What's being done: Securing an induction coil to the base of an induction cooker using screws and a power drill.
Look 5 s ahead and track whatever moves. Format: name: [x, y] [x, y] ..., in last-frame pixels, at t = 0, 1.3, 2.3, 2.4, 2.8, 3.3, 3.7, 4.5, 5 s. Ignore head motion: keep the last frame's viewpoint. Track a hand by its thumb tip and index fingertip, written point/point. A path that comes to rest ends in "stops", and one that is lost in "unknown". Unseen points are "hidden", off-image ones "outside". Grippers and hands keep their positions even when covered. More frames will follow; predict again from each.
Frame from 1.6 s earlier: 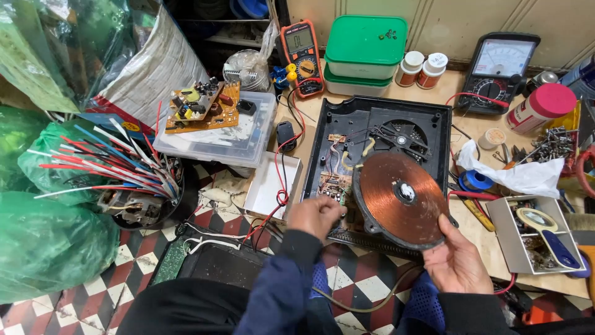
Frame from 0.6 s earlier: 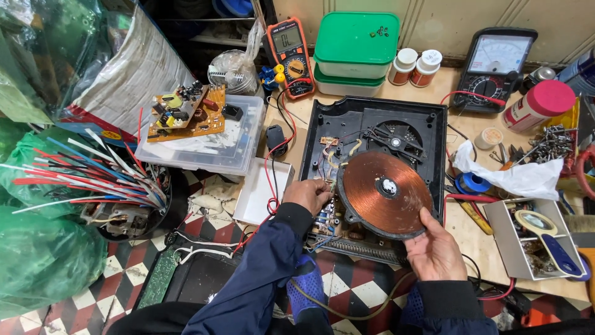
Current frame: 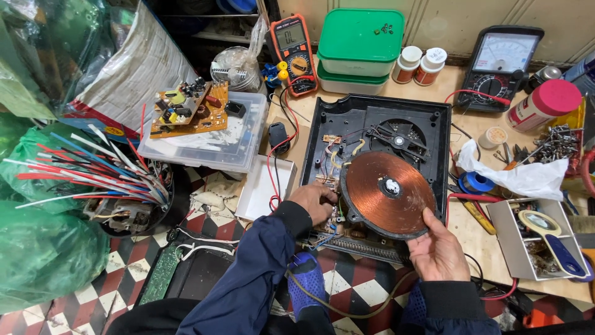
left hand: [328, 205]/[335, 202] [326, 191]/[321, 188] [335, 196]/[330, 194] [334, 195]/[329, 194] stops

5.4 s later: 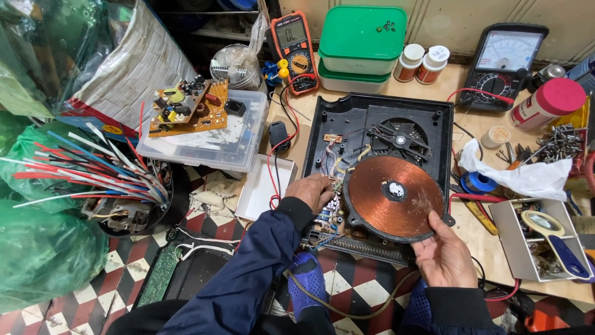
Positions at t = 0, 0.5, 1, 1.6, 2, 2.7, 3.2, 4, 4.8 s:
round copper induction coil: [394, 195] [394, 197] [394, 197] [396, 197] [397, 197] [397, 198] [395, 198] [393, 214] [394, 214]
left hand: [333, 192]/[327, 193] [330, 192]/[325, 194] [329, 191]/[326, 192] [331, 191]/[327, 192] [330, 190]/[326, 191] [329, 191]/[326, 194] [328, 187]/[328, 186] [318, 183]/[325, 178] [357, 263]/[357, 253]
right hand: [430, 213]/[425, 206] [429, 214]/[426, 205] [430, 215]/[427, 206] [431, 215]/[429, 207] [430, 215]/[429, 209] [431, 215]/[428, 206] [432, 217]/[431, 209] [431, 235]/[432, 230] [432, 235]/[433, 228]

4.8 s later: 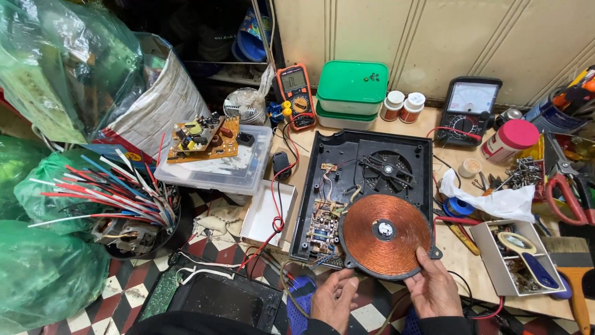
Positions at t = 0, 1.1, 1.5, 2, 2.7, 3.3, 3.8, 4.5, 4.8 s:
round copper induction coil: [385, 234] [336, 237] [325, 228] [337, 236] [351, 220] [344, 219] [363, 221] stops
left hand: [353, 279]/[353, 272] [296, 235]/[307, 234] [291, 208]/[304, 218] [312, 195]/[307, 215] [334, 244]/[322, 229] [308, 209]/[311, 207] [328, 201]/[332, 201] [337, 200]/[326, 198] [334, 201]/[326, 197]
right hand: [419, 251]/[420, 246] [342, 307]/[335, 295] [364, 300]/[352, 293] [384, 255]/[377, 248] [369, 254]/[371, 245] [410, 251]/[412, 235] [409, 251]/[409, 242] [407, 251]/[409, 247] [407, 251]/[410, 247]

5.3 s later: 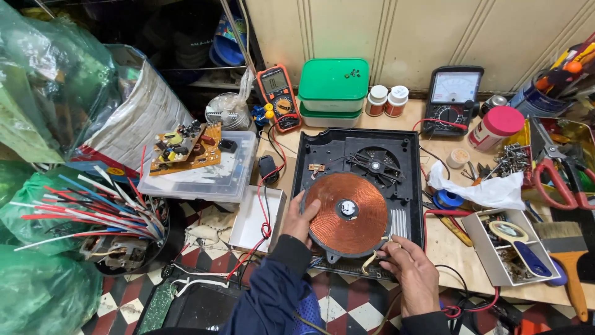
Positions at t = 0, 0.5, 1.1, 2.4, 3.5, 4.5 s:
round copper induction coil: [347, 213] [338, 219] [332, 218] [331, 218] [332, 220] [338, 223]
left hand: [317, 200]/[305, 190] [312, 212]/[301, 199] [309, 210]/[296, 200] [312, 211]/[301, 196] [313, 206]/[301, 195] [305, 225]/[303, 215]
right hand: [391, 244]/[392, 238] [345, 229]/[351, 206] [343, 217]/[343, 205] [339, 218]/[344, 207] [345, 221]/[349, 218] [369, 229]/[371, 221]

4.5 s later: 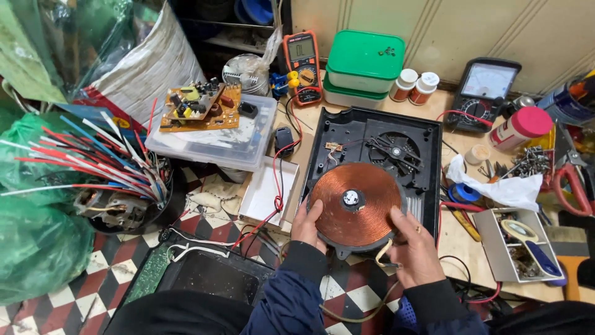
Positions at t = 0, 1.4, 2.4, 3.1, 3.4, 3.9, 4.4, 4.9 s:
round copper induction coil: [354, 203] [367, 211] [370, 212] [368, 214] stops
left hand: [319, 202]/[315, 191] [359, 213]/[358, 194] [365, 214]/[366, 204] [358, 214]/[362, 203] [358, 216]/[360, 206] [363, 217]/[358, 207] [367, 214]/[349, 210] [371, 220]/[355, 202]
right hand: [392, 211]/[389, 205] [406, 222]/[414, 221] [407, 222]/[414, 221] [405, 223]/[412, 221] [404, 224]/[410, 222] stops

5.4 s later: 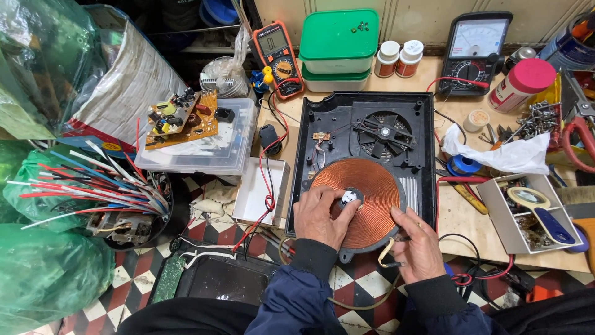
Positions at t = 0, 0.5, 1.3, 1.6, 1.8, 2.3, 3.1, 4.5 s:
round copper induction coil: [354, 202] [355, 201] [358, 194] [360, 191] [364, 193] [361, 177] stops
left hand: [358, 204]/[343, 196] [360, 205]/[338, 186] [315, 206]/[309, 192] [318, 204]/[311, 191] [321, 203]/[314, 189] [318, 187]/[315, 173] [320, 185]/[314, 171] [282, 216]/[283, 218]
right hand: [395, 213]/[404, 206] [396, 213]/[404, 207] [388, 216]/[391, 205] [390, 214]/[393, 202] [394, 215]/[399, 208] [386, 202]/[389, 189] [380, 207]/[383, 203] [409, 239]/[403, 230]

